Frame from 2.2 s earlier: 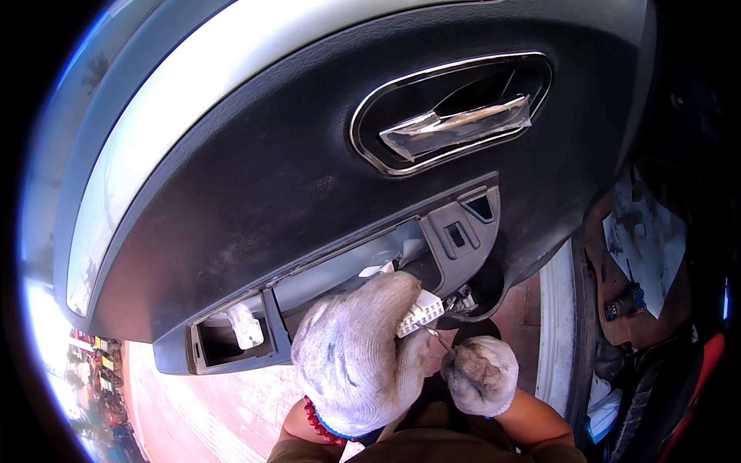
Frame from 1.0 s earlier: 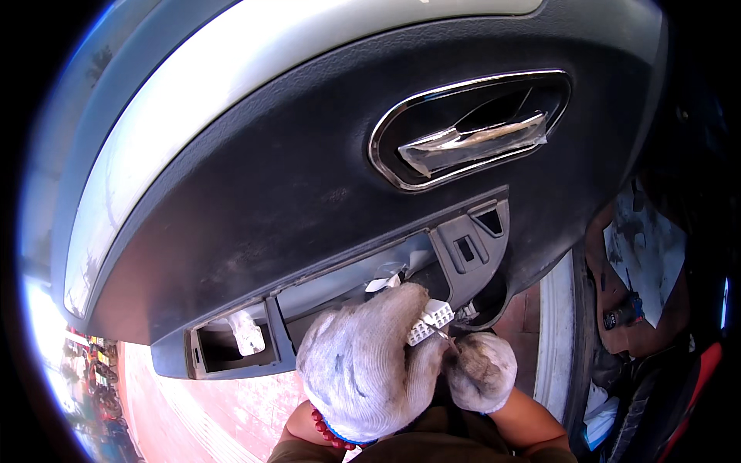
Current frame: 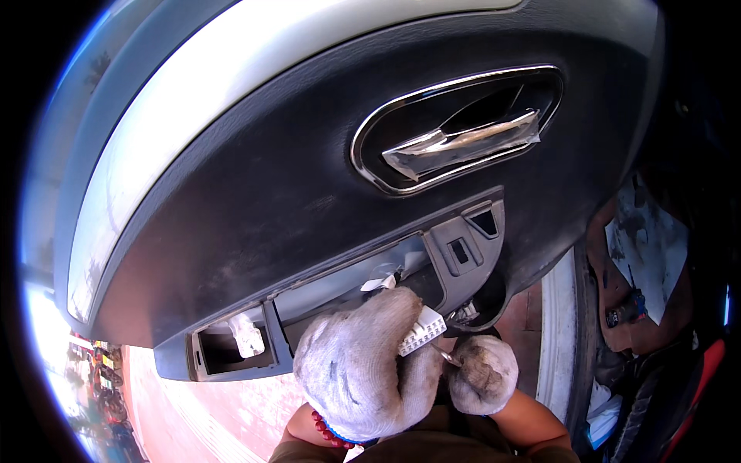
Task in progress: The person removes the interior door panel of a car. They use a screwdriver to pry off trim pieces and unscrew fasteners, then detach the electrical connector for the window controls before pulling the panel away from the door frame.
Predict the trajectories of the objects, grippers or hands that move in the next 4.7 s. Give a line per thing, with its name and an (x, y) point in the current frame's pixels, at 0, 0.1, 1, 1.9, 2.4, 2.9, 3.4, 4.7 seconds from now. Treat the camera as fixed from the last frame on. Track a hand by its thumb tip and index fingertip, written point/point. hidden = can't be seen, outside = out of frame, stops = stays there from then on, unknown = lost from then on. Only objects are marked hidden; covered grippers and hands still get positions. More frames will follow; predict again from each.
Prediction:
white multi-pin electrical connector: (424, 331) (424, 331) (427, 320) (427, 321) (427, 320) (424, 320) (426, 316) (428, 312)
metal hook pick tool: (449, 359) (445, 357) (449, 336) (447, 343) (441, 334) (437, 340) (446, 317) (445, 333)
left hand: (426, 342)/(417, 307) (425, 341)/(415, 306) (422, 330)/(416, 305) (434, 323)/(413, 312) (431, 327)/(409, 303) (434, 329)/(409, 307) (430, 320)/(415, 303) (423, 324)/(414, 297)
right hand: (441, 378)/(442, 364) (440, 379)/(440, 365) (446, 361)/(438, 352) (445, 369)/(439, 357) (437, 366)/(434, 353) (438, 370)/(432, 357) (442, 346)/(436, 339) (452, 360)/(441, 350)

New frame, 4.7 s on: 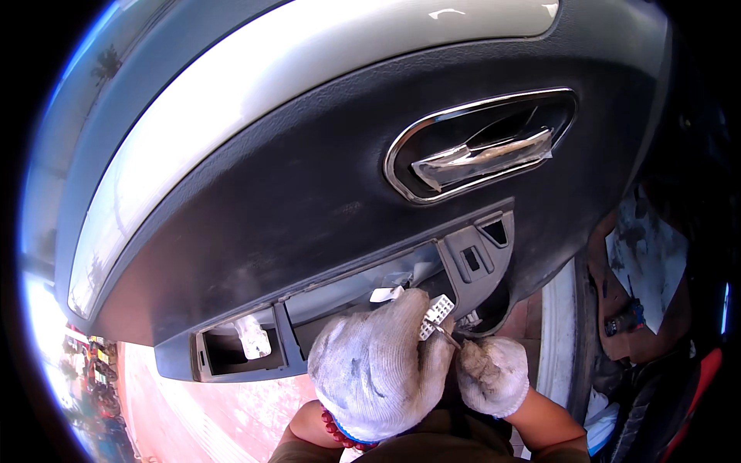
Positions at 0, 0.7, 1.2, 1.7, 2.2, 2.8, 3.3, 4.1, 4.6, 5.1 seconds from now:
white multi-pin electrical connector: (437, 316) (431, 320) (433, 329) (435, 327) (437, 327) (434, 320) (436, 321) (427, 331) (433, 330) (433, 328)
metal hook pick tool: (449, 338) (486, 332) (447, 356) (448, 358) (451, 360) (456, 347) (534, 335) (450, 360) (447, 363) (451, 352)
left hand: (431, 328)/(424, 301) (425, 331)/(418, 302) (427, 340)/(424, 316) (430, 339)/(425, 311) (446, 333)/(428, 323) (416, 340)/(420, 300) (430, 332)/(425, 301) (425, 335)/(424, 300) (429, 340)/(427, 301) (455, 337)/(426, 299)
right hand: (455, 365)/(446, 354) (482, 360)/(490, 364) (464, 379)/(454, 367) (460, 385)/(464, 379) (460, 385)/(452, 371) (483, 380)/(468, 366) (508, 394)/(503, 364) (463, 398)/(455, 386) (457, 395)/(458, 392) (476, 386)/(457, 369)

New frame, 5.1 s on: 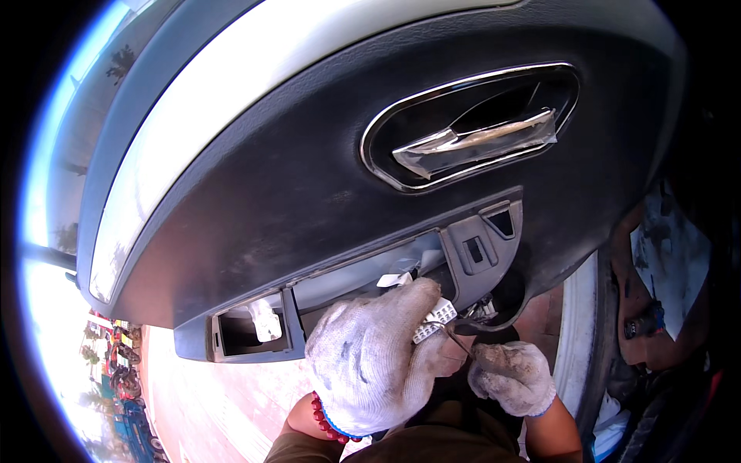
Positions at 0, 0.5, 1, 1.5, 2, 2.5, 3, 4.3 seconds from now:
white multi-pin electrical connector: (435, 321) (438, 321) (441, 322) (441, 320) (442, 308) (452, 318) (426, 325) (440, 319)
metal hook pick tool: (461, 345) (461, 355) (461, 359) (458, 356) (462, 350) (592, 326) (448, 370) (455, 366)
left hand: (457, 331)/(430, 291) (439, 329)/(432, 291) (437, 330)/(437, 290) (448, 327)/(435, 297) (431, 323)/(432, 293) (444, 327)/(446, 287) (434, 335)/(430, 291) (447, 333)/(434, 293)
right hand: (483, 382)/(465, 364) (477, 383)/(477, 381) (474, 385)/(472, 387) (472, 386)/(469, 382) (473, 401)/(465, 374) (539, 387)/(541, 331) (472, 414)/(453, 398) (453, 407)/(447, 396)

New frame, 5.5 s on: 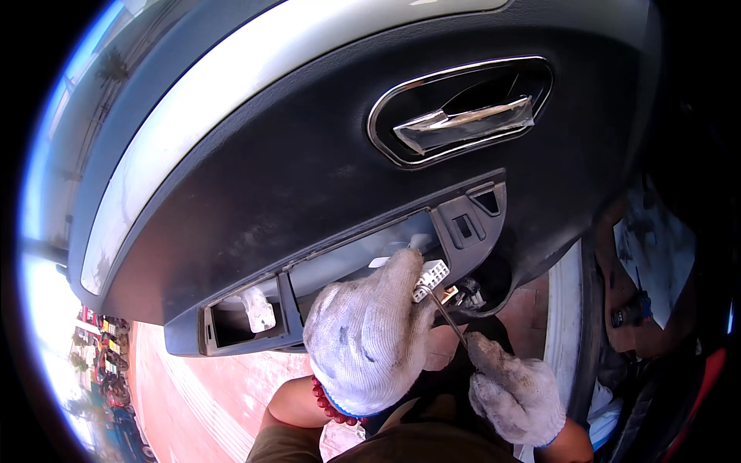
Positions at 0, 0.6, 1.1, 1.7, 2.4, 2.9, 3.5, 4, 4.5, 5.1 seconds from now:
white multi-pin electrical connector: (431, 279) (424, 300) (430, 298) (434, 297) (434, 295) (432, 280) (431, 290) (435, 291) (433, 283) (429, 289)
metal hook pick tool: (448, 318) (458, 352) (449, 351) (462, 360) (443, 347) (454, 327) (465, 335) (451, 335) (460, 322) (471, 326)
left hand: (421, 299)/(420, 266) (418, 311)/(410, 270) (426, 317)/(417, 271) (431, 305)/(421, 267) (428, 299)/(417, 268) (415, 302)/(416, 267) (427, 300)/(422, 275) (424, 304)/(423, 276) (413, 304)/(416, 273) (418, 302)/(422, 276)
right hand: (478, 389)/(468, 352) (465, 393)/(448, 379) (465, 386)/(440, 375) (456, 396)/(444, 382) (454, 387)/(442, 371) (481, 394)/(469, 361) (477, 384)/(465, 362) (468, 383)/(453, 366) (495, 382)/(479, 344) (488, 378)/(478, 348)

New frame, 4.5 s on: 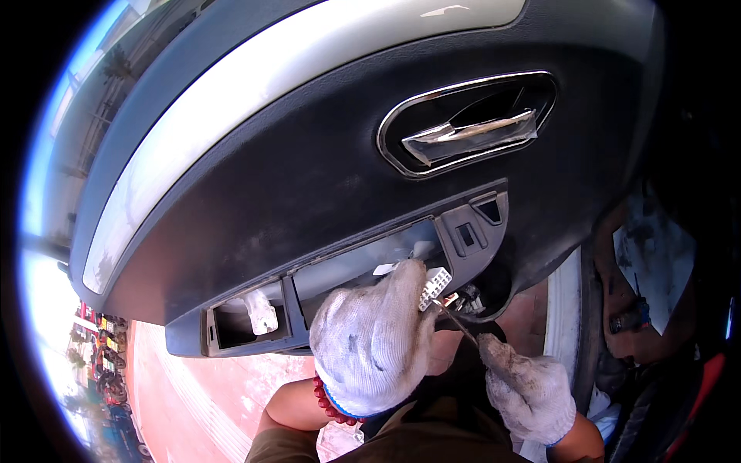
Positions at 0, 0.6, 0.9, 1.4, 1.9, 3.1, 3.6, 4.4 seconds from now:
right hand: (494, 384)/(478, 347) (487, 381)/(478, 351) (472, 374)/(458, 351) (472, 368)/(461, 341) (465, 369)/(455, 345) (480, 364)/(468, 338) (519, 372)/(505, 336) (483, 371)/(471, 350)

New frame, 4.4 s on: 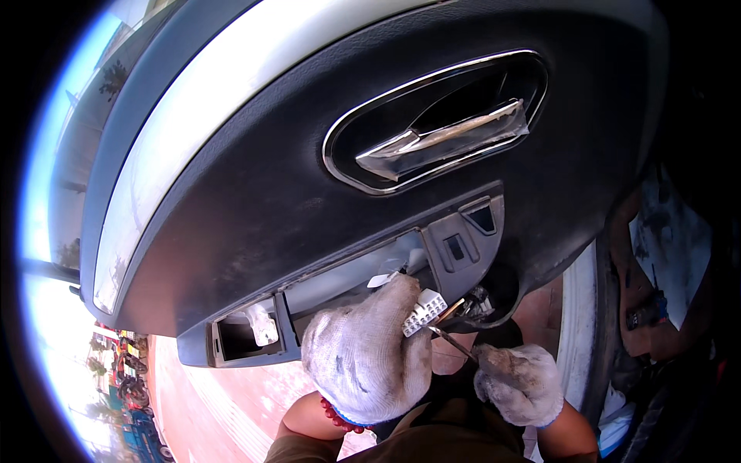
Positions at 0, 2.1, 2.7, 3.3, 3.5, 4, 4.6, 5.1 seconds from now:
metal hook pick tool: (456, 345) (471, 332) (459, 335) (465, 336) (462, 330) (461, 330) (515, 336) (460, 333)
right hand: (483, 384)/(472, 361) (511, 389)/(495, 352) (489, 376)/(474, 346) (482, 369)/(480, 350) (483, 365)/(475, 345) (480, 371)/(468, 343) (527, 379)/(518, 338) (488, 375)/(476, 344)

